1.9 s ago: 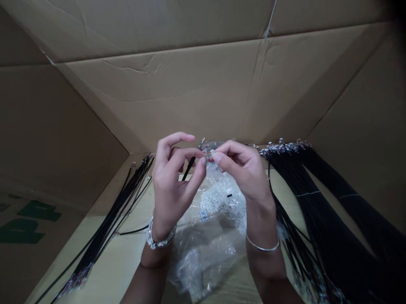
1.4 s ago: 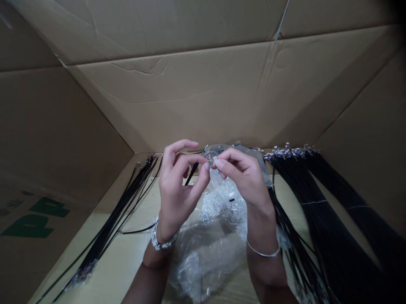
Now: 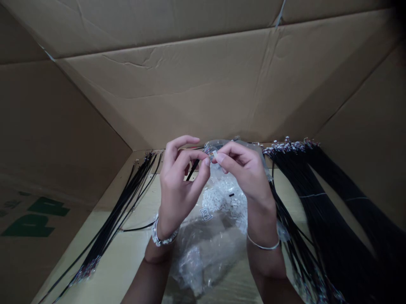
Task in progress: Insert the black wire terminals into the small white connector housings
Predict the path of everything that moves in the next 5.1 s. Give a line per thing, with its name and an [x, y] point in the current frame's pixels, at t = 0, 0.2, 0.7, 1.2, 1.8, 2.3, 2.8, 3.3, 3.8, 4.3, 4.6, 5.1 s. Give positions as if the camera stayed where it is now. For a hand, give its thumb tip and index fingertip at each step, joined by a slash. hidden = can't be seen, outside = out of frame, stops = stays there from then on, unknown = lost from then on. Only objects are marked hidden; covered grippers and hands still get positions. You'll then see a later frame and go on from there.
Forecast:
black cable with thin colored wires: [192, 171] [192, 171] [191, 171] [190, 171] [191, 172] [191, 171] [184, 174] [181, 174] [182, 173] [193, 165] [194, 165] [197, 168]
small white connector housing: [215, 155] [215, 154] [215, 154] [215, 155] [215, 157] [214, 155] [215, 150] [214, 150] [208, 141] [210, 146] [212, 149] [214, 153]
left hand: [206, 161]/[206, 159] [206, 161]/[206, 159] [205, 160]/[206, 158] [206, 161]/[205, 159] [207, 162]/[207, 160] [206, 161]/[206, 158] [201, 157]/[200, 152] [200, 157]/[198, 153] [199, 156]/[205, 150] [205, 158]/[206, 154] [205, 158]/[206, 155] [212, 164]/[212, 162]
right hand: [213, 154]/[217, 164] [214, 154]/[216, 164] [214, 154]/[217, 165] [213, 155]/[217, 167] [213, 158]/[219, 169] [213, 155]/[216, 165] [219, 147]/[212, 155] [212, 150]/[212, 152] [210, 152]/[212, 156] [218, 149]/[213, 153] [215, 153]/[214, 156] [215, 149]/[213, 156]

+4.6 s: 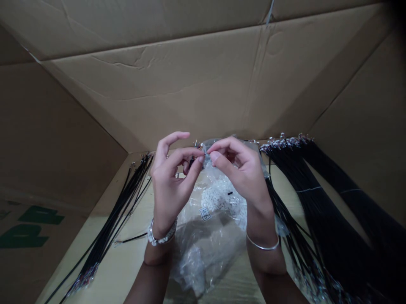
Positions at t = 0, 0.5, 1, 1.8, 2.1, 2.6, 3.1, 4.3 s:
small white connector housing: [207, 148] [210, 153] [210, 158] [208, 157] stops
left hand: [201, 158]/[202, 155] [208, 164]/[208, 161] [206, 167]/[207, 166] [200, 166]/[203, 164] [200, 166]/[203, 162] [200, 166]/[202, 164] [200, 166]/[202, 163] [198, 164]/[200, 162]
right hand: [210, 152]/[209, 156] [210, 148]/[209, 156] [208, 153]/[212, 166] stops

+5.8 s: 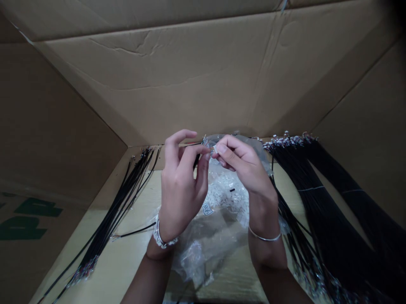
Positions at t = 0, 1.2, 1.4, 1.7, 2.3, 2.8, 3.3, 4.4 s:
black cable with thin colored wires: [195, 164] [195, 166] [195, 165] [195, 169] [194, 185] [192, 187] [193, 189] [141, 236]
small white connector housing: [216, 149] [216, 149] [215, 149] [215, 148] [219, 145] [218, 145] [219, 145] [230, 156]
left hand: [205, 157]/[209, 153] [206, 157]/[208, 154] [206, 157]/[209, 154] [208, 157]/[210, 152] [208, 158]/[203, 147] [209, 155]/[203, 145] [214, 157]/[202, 148] [221, 165]/[216, 154]
right hand: [217, 144]/[215, 157] [214, 150]/[217, 161] [213, 151]/[217, 163] [217, 148]/[217, 161] [222, 145]/[218, 156] [220, 145]/[217, 155] [222, 145]/[219, 155] [216, 147]/[218, 151]

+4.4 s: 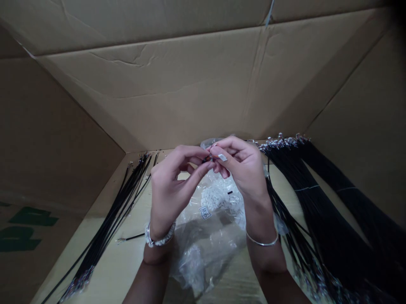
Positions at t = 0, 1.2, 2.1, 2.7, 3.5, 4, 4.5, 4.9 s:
black cable with thin colored wires: [136, 236] [133, 236] [184, 196] [186, 192] [186, 191] [187, 191] [191, 189] [192, 187]
small white connector housing: [222, 157] [216, 165] [214, 163] [213, 159] [208, 145] [209, 145] hidden hidden
left hand: [215, 167]/[209, 156] [208, 158]/[204, 162] [207, 156]/[206, 160] [205, 150]/[204, 156] [195, 142]/[196, 147] [197, 141]/[196, 148] [205, 147]/[206, 155] [208, 151]/[208, 154]
right hand: [208, 150]/[211, 153] [204, 156]/[208, 156] [204, 155]/[207, 155] [205, 153]/[212, 154] [199, 156]/[203, 158] [200, 157]/[202, 155] [214, 148]/[218, 162] [214, 145]/[221, 160]

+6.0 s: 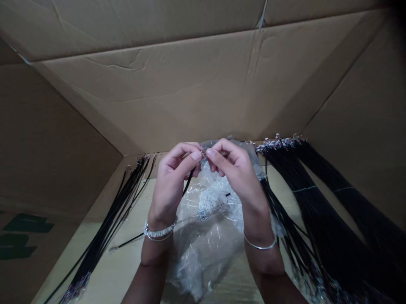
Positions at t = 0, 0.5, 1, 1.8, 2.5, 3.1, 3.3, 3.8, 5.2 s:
black cable with thin colored wires: [186, 188] [187, 185] [128, 235] [179, 171] [178, 173] [177, 173] [178, 172] [177, 173] [181, 172]
small white connector housing: hidden hidden [203, 169] [199, 161] [199, 161] [198, 161] [199, 162] stops
left hand: [201, 153]/[201, 159] [203, 155]/[202, 160] [199, 165]/[196, 174] [194, 162]/[194, 168] [193, 161]/[193, 169] [192, 163]/[193, 170] [191, 163]/[193, 170] [191, 164]/[193, 170] [196, 166]/[196, 173]
right hand: [205, 149]/[212, 163] [206, 149]/[211, 164] [203, 167]/[208, 179] [198, 157]/[200, 167] [199, 158]/[200, 167] [199, 160]/[200, 167] [200, 160]/[199, 167] [199, 161]/[198, 167] [201, 163]/[202, 172]

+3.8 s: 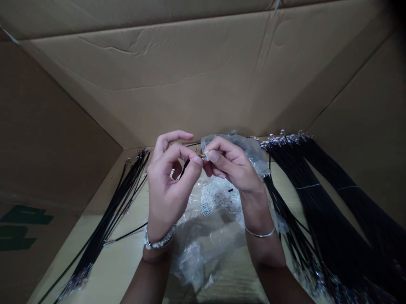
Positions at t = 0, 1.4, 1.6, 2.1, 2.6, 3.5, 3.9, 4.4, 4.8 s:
black cable with thin colored wires: [184, 167] [188, 166] [188, 168] [190, 169] [192, 169] [190, 177] [139, 227] [190, 179] [189, 177]
small white connector housing: [207, 156] [209, 159] [210, 155] [214, 153] [215, 151] [218, 152] [215, 154] [219, 157] [214, 159]
left hand: [198, 158]/[201, 164] [205, 160]/[205, 167] [205, 159]/[205, 166] [209, 158]/[207, 159] [211, 157]/[211, 155] [216, 159]/[218, 159] [208, 159]/[218, 159] [216, 164]/[217, 165] [213, 167]/[211, 166]
right hand: [208, 155]/[207, 162] [211, 157]/[211, 167] [212, 154]/[212, 163] [215, 148]/[214, 160] [218, 145]/[218, 159] [219, 146]/[223, 162] [217, 147]/[222, 165] [220, 148]/[224, 166] [216, 153]/[220, 169]

